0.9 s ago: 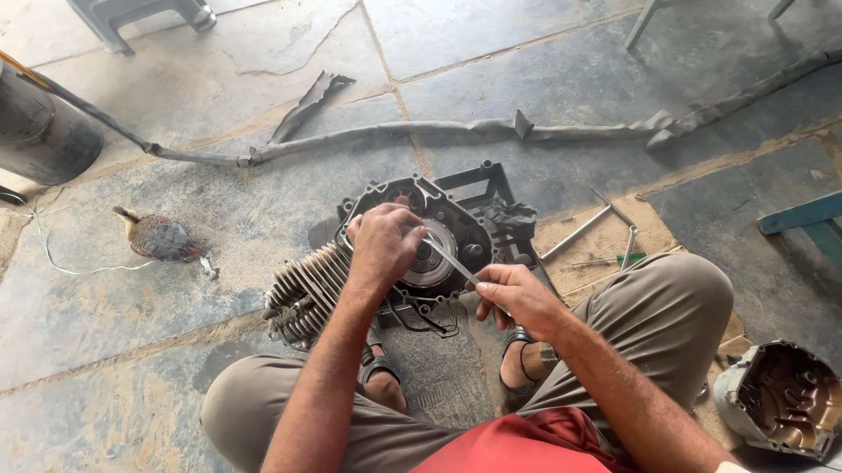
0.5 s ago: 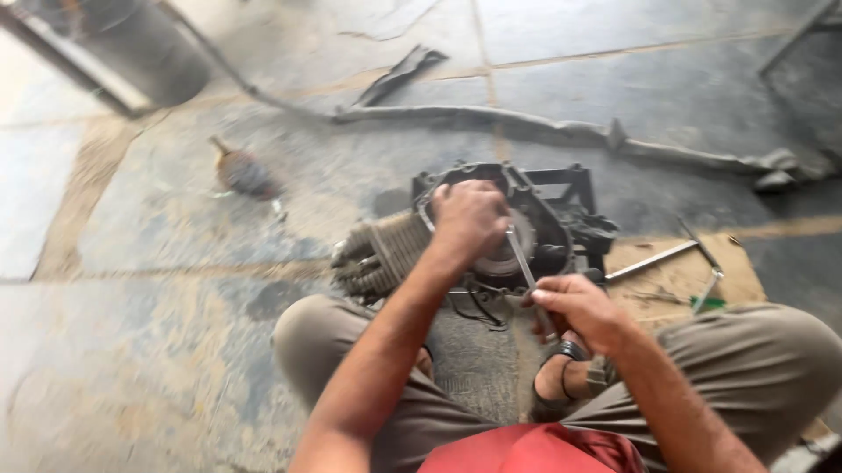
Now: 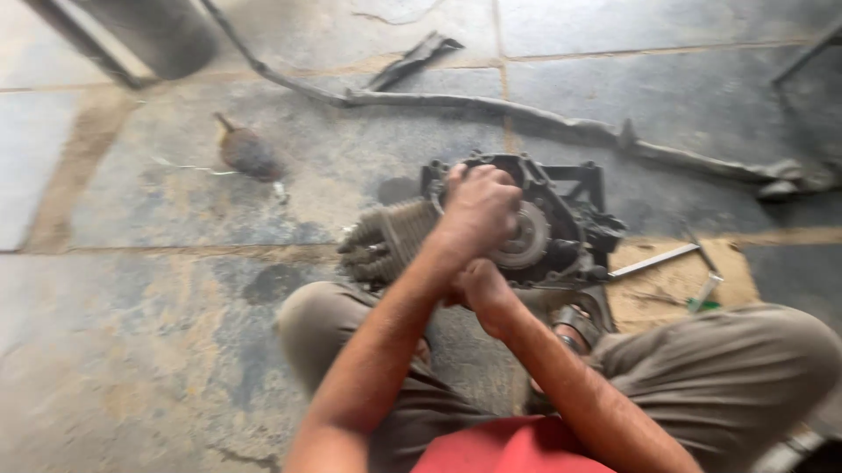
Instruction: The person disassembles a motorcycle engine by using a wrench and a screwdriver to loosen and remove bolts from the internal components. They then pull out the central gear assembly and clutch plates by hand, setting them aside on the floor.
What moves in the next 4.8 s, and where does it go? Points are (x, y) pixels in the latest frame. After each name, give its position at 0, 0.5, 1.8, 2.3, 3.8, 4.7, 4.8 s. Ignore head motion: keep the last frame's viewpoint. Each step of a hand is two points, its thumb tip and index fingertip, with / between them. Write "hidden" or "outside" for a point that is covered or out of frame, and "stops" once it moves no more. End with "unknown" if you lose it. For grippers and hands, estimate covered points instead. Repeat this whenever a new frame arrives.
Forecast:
long silver wrench: (546, 269) (554, 261) (577, 288) (565, 291) (575, 267) (443, 265) (441, 248)
left hand: (505, 214)/(513, 212) (513, 222)/(508, 215) (517, 235)/(520, 231) (513, 231)/(518, 231) (504, 225)/(506, 228) (510, 228)/(515, 227) (513, 228)/(518, 222)
right hand: (448, 269)/(436, 279) (575, 280)/(559, 276) (583, 290)/(570, 291) (572, 295)/(562, 300) (588, 276)/(579, 276) (454, 258)/(437, 261) (445, 244)/(427, 244)

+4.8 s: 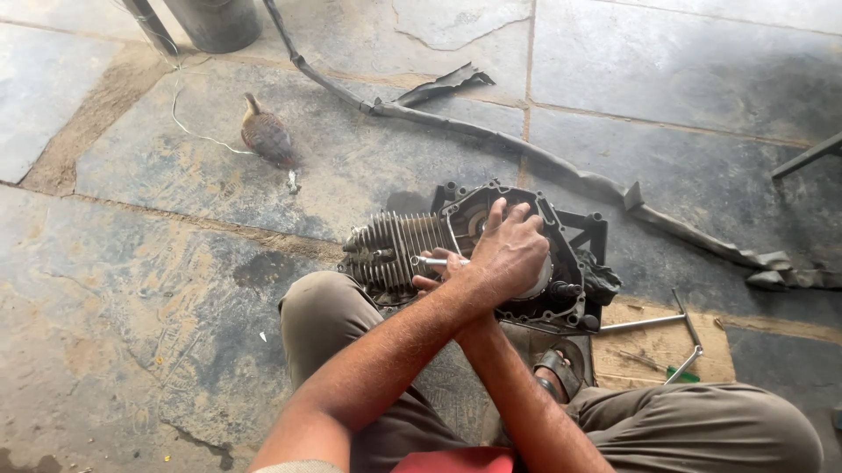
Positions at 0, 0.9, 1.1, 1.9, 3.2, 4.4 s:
long silver wrench: (450, 264) (586, 324) (493, 328) (577, 320) (583, 331) (573, 329)
left hand: (523, 259)/(528, 254) (544, 279)/(548, 278) (542, 276)/(544, 277) (537, 276)/(540, 270) (551, 287)/(552, 272) (548, 278)/(544, 279)
right hand: (456, 260)/(437, 257) (598, 348)/(588, 349) (495, 326)/(482, 329) (594, 334)/(582, 329) (592, 341)/(581, 347) (575, 331)/(564, 327)

